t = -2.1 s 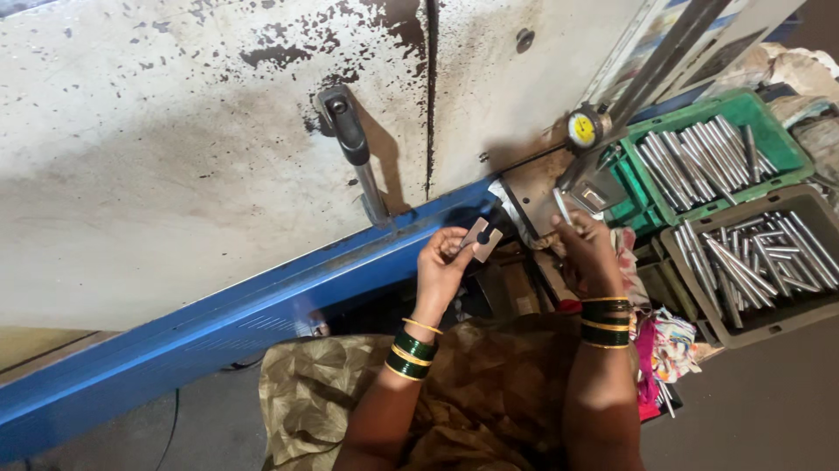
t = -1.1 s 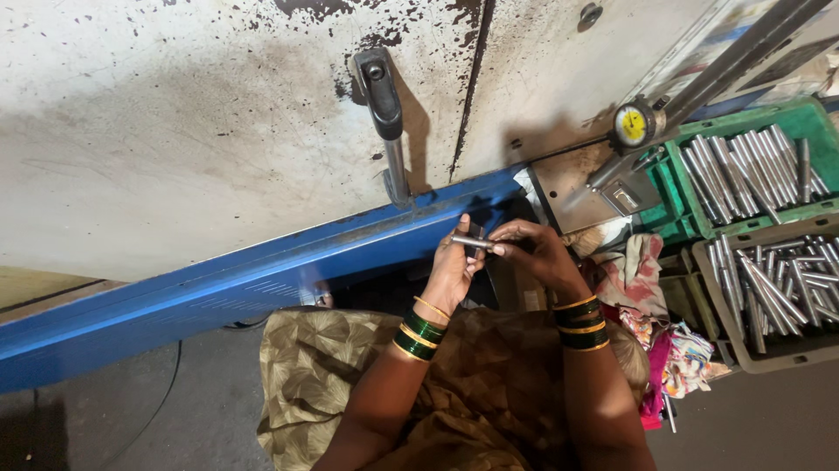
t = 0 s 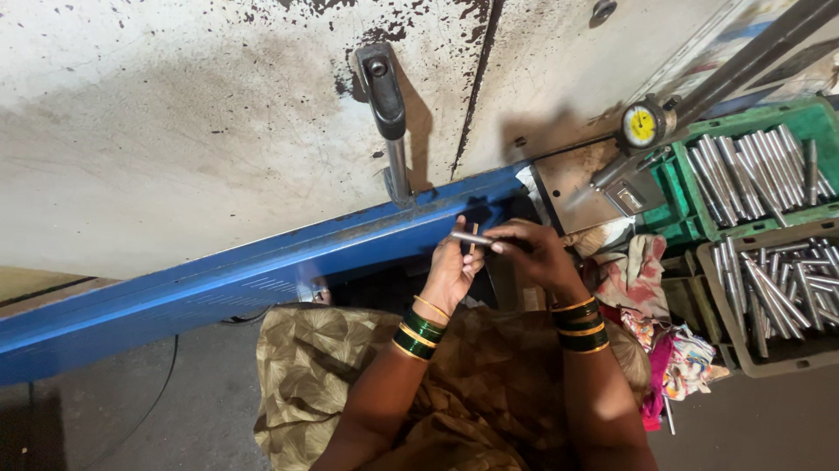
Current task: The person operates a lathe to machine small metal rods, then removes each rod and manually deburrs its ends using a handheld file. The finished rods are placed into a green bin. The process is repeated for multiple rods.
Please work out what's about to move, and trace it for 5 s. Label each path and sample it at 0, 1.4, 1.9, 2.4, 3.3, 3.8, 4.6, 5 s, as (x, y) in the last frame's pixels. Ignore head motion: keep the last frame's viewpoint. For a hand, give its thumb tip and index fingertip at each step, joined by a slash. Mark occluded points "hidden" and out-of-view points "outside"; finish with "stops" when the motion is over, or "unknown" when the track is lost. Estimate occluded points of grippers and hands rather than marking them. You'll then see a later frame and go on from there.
small flat metal gauge: (473, 238) (514, 238) hidden hidden (628, 200) stops
short steel rod: (476, 239) (536, 223) (672, 205) (660, 203) (522, 237) (510, 246) (527, 256) (548, 224)
left hand: (459, 219)/(471, 231) (499, 225)/(511, 224) (542, 245)/(561, 254) (546, 254)/(561, 259) (529, 245)/(535, 219) (522, 241)/(525, 231) (519, 268)/(536, 244) (504, 239)/(507, 221)
right hand: (496, 248)/(489, 234) (523, 235)/(530, 237) (652, 203)/(646, 212) (646, 208)/(652, 210) (518, 235)/(526, 209) (512, 237)/(514, 215) (525, 243)/(529, 226) (536, 225)/(540, 210)

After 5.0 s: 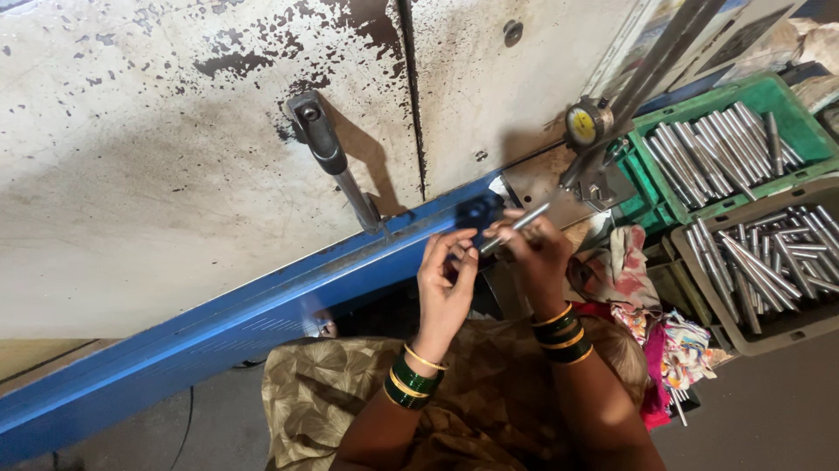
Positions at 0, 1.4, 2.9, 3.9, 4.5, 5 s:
short steel rod: (514, 228) (531, 231) (536, 236) (692, 156) hidden hidden
left hand: (474, 249)/(474, 231) (520, 252)/(530, 236) (522, 264)/(534, 247) (590, 282)/(603, 276) (601, 299)/(617, 290) (567, 295)/(581, 290)
right hand: (504, 231)/(507, 216) (539, 204)/(519, 218) (544, 204)/(527, 212) (672, 169)/(672, 150) (726, 253)/(736, 239) (761, 255)/(783, 243)

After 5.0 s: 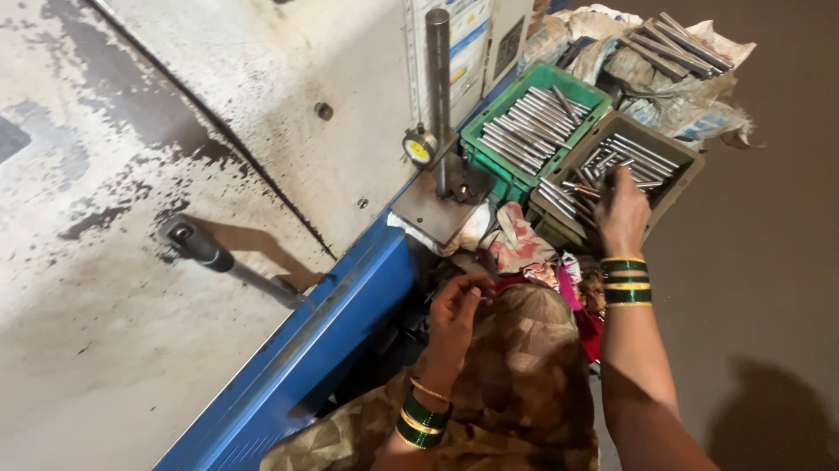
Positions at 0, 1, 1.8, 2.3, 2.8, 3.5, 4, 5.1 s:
short steel rod: (613, 174) (389, 313) (355, 336) (344, 368) (329, 354) (363, 331) (412, 266) (383, 297)
white sliding lathe door with handle: (118, 281) (118, 281) (118, 281) (118, 281) (118, 281) (118, 281) (23, 321) (27, 323)
left hand: (479, 289)/(487, 279) (381, 333)/(381, 317) (359, 337)/(355, 325) (351, 344)/(343, 334) (319, 358)/(279, 341) (348, 345)/(319, 318) (279, 267)/(280, 264) (282, 268)/(287, 273)
right hand: (602, 190)/(609, 175) (417, 277)/(410, 277) (352, 357)/(342, 337) (333, 382)/(323, 373) (348, 361)/(344, 348) (375, 328)/(369, 322) (401, 265)/(395, 265) (373, 307)/(365, 290)

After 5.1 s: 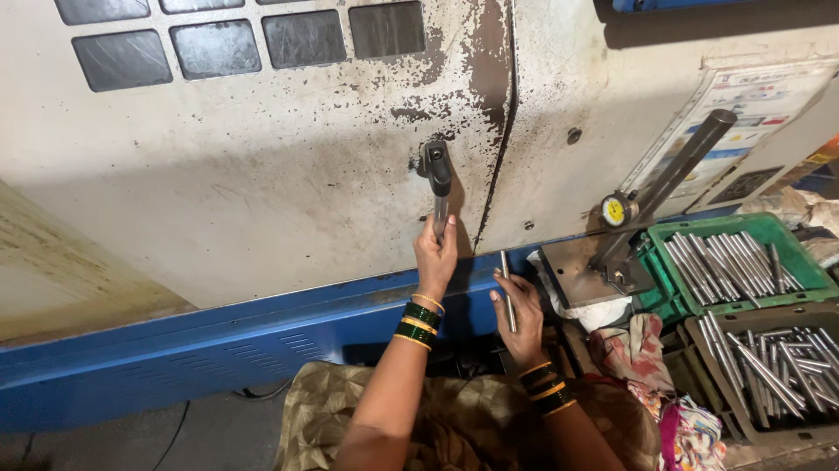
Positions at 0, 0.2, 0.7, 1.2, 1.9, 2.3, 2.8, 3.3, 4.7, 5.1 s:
short steel rod: (507, 290) (506, 290) (510, 289) (515, 284) (519, 284) (518, 284) (518, 283) (517, 283) (468, 311) (471, 296)
white sliding lathe door with handle: (275, 147) (275, 148) (279, 146) (286, 145) (287, 145) (287, 147) (290, 147) (292, 144) (285, 155) (284, 156)
right hand: (494, 293)/(498, 276) (493, 293)/(496, 276) (497, 291)/(499, 275) (501, 288)/(506, 270) (506, 287)/(510, 271) (504, 287)/(510, 269) (503, 288)/(509, 268) (503, 287)/(509, 269) (455, 320)/(453, 298) (454, 306)/(455, 283)

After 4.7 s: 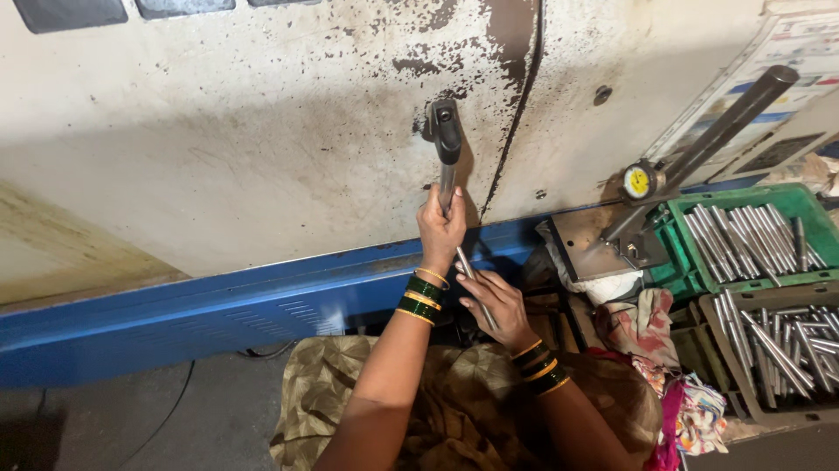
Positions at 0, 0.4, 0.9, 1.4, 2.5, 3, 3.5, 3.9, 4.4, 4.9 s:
short steel rod: (476, 288) (479, 273) (466, 295) (482, 280) (512, 273) (522, 264) (533, 266) (508, 276) (444, 263) (393, 159)
white sliding lathe door with handle: (275, 111) (275, 112) (274, 112) (274, 111) (275, 106) (272, 101) (237, 110) (139, 135) outside outside
left hand: (459, 190)/(452, 201) (459, 189)/(450, 200) (458, 190)/(450, 200) (459, 191)/(450, 201) (462, 189)/(453, 201) (469, 188)/(462, 195) (444, 188)/(440, 195) (359, 194)/(358, 204) (226, 188)/(227, 195) (180, 179)/(182, 188)
right hand: (461, 296)/(461, 274) (461, 282)/(463, 258) (453, 305)/(450, 281) (464, 290)/(464, 265) (497, 274)/(499, 255) (510, 264)/(512, 248) (519, 267)/(523, 247) (497, 279)/(499, 253) (436, 264)/(436, 244) (397, 147)/(389, 162)

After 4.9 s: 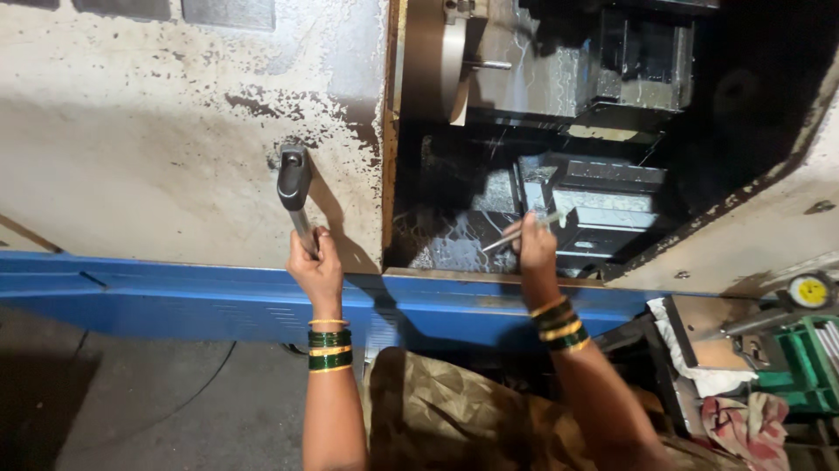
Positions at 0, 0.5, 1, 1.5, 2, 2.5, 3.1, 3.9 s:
short steel rod: (520, 232) (536, 108) (561, 98) (548, 103) (543, 77) (526, 71) stops
short steel rod: (490, 65) (490, 65) (535, 72) (553, 103) (552, 98) (551, 110) (527, 116) (527, 110)
white sliding lathe door with handle: (151, 124) (172, 121) (174, 130) (177, 135) (181, 134) (189, 139) (193, 137) (181, 136)
left hand: (323, 230)/(322, 237) (346, 237)/(341, 246) (349, 243)/(345, 249) (352, 243)/(349, 252) stops
right hand: (528, 221)/(513, 231) (524, 85)/(518, 99) (568, 76)/(554, 85) (558, 70)/(538, 100) (561, 61)/(540, 79) (539, 84)/(544, 81) (517, 116)/(542, 75) (507, 119)/(541, 73)

